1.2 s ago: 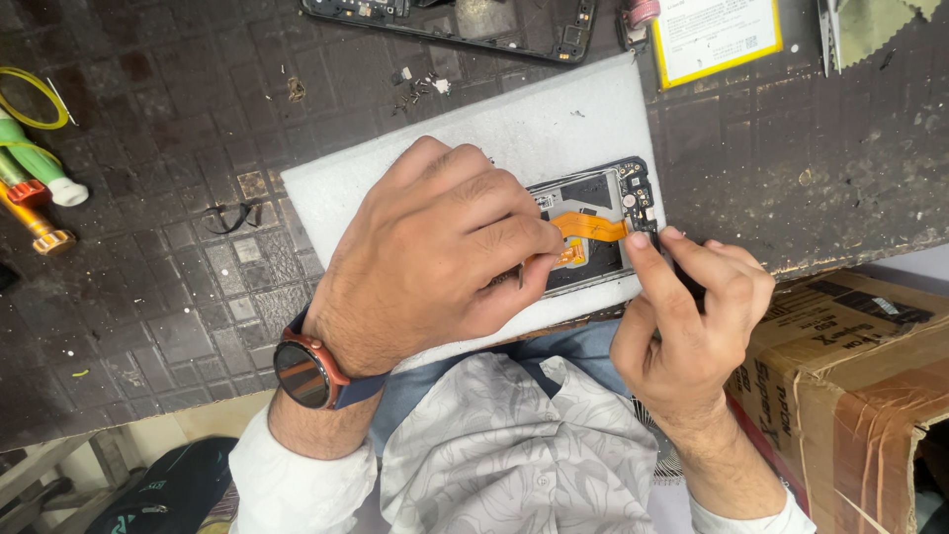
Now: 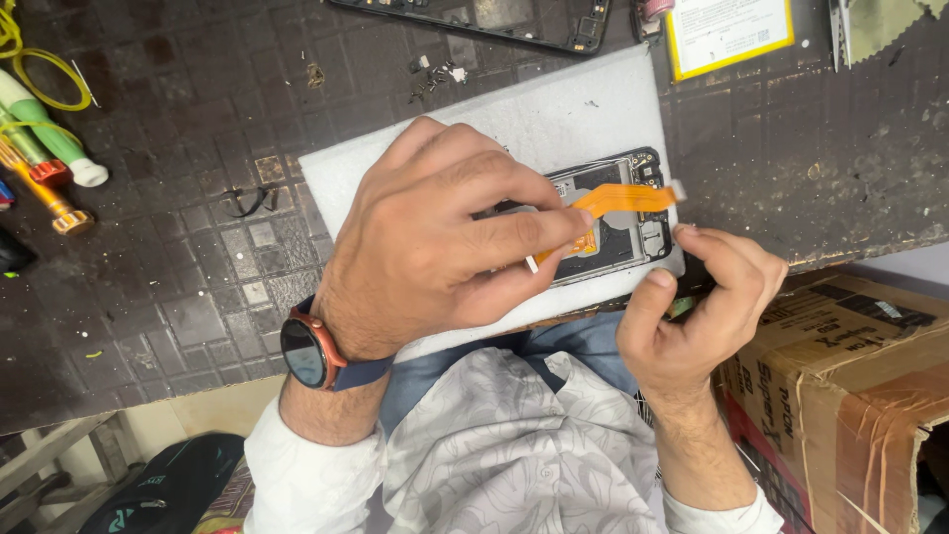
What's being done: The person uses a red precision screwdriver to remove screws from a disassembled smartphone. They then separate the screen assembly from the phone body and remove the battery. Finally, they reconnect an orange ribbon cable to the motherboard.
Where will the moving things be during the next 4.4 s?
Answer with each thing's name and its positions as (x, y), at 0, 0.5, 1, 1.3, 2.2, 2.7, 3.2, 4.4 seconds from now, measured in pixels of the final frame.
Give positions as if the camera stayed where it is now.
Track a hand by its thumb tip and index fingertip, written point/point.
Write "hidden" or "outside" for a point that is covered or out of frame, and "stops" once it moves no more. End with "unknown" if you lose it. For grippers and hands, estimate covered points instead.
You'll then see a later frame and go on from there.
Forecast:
orange ribbon cable: (608, 199) (613, 232) (610, 207) (584, 213) (607, 230) (601, 225) (615, 234) (629, 237)
left hand: (560, 243)/(575, 228) (555, 256)/(578, 243) (505, 248)/(552, 231) (471, 199)/(511, 206) (580, 252)/(577, 223) (582, 249)/(587, 216) (585, 259)/(580, 224) (569, 242)/(595, 234)
right hand: (661, 260)/(690, 238) (609, 290)/(696, 226) (655, 212)/(682, 209) (619, 204)/(638, 207) (597, 245)/(642, 214) (603, 252)/(673, 195) (584, 240)/(635, 235) (694, 243)/(769, 209)

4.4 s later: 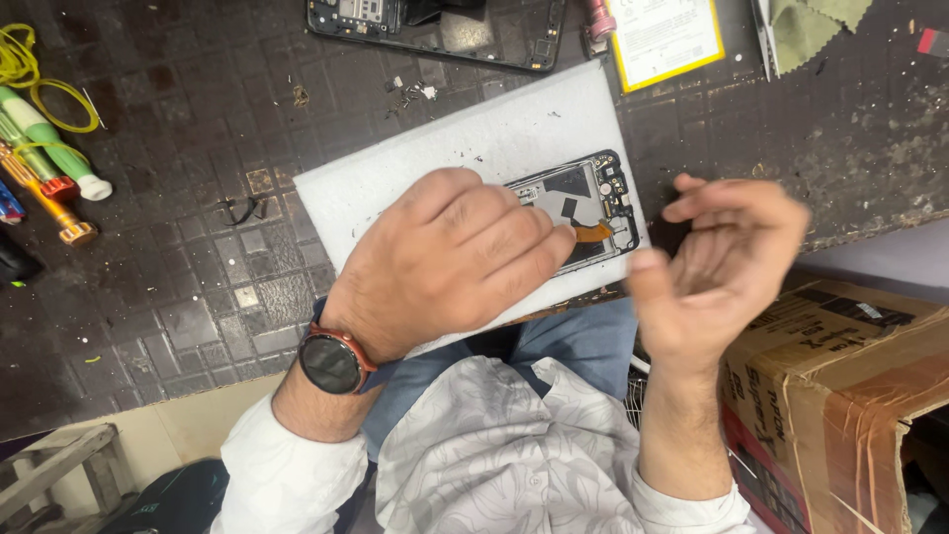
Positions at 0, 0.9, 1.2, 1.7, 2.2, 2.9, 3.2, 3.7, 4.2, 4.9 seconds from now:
orange ribbon cable: (586, 233) (579, 225) (575, 233) (538, 216) stops
left hand: (533, 240)/(554, 231) (575, 253)/(573, 204) (562, 240)/(569, 196) (559, 199)/(557, 188) (545, 206)/(537, 186) (555, 204)/(547, 188) (554, 201)/(544, 186) (553, 197)/(538, 186) (557, 194)/(539, 185) (570, 204)/(542, 187)
right hand: (648, 238)/(709, 203) (591, 218)/(605, 233) (604, 221)/(605, 251) (568, 261)/(661, 213) (549, 270)/(631, 228) (552, 280)/(601, 228) (554, 279)/(596, 228) (559, 281)/(593, 225) (589, 273)/(593, 216) (608, 266)/(604, 221)

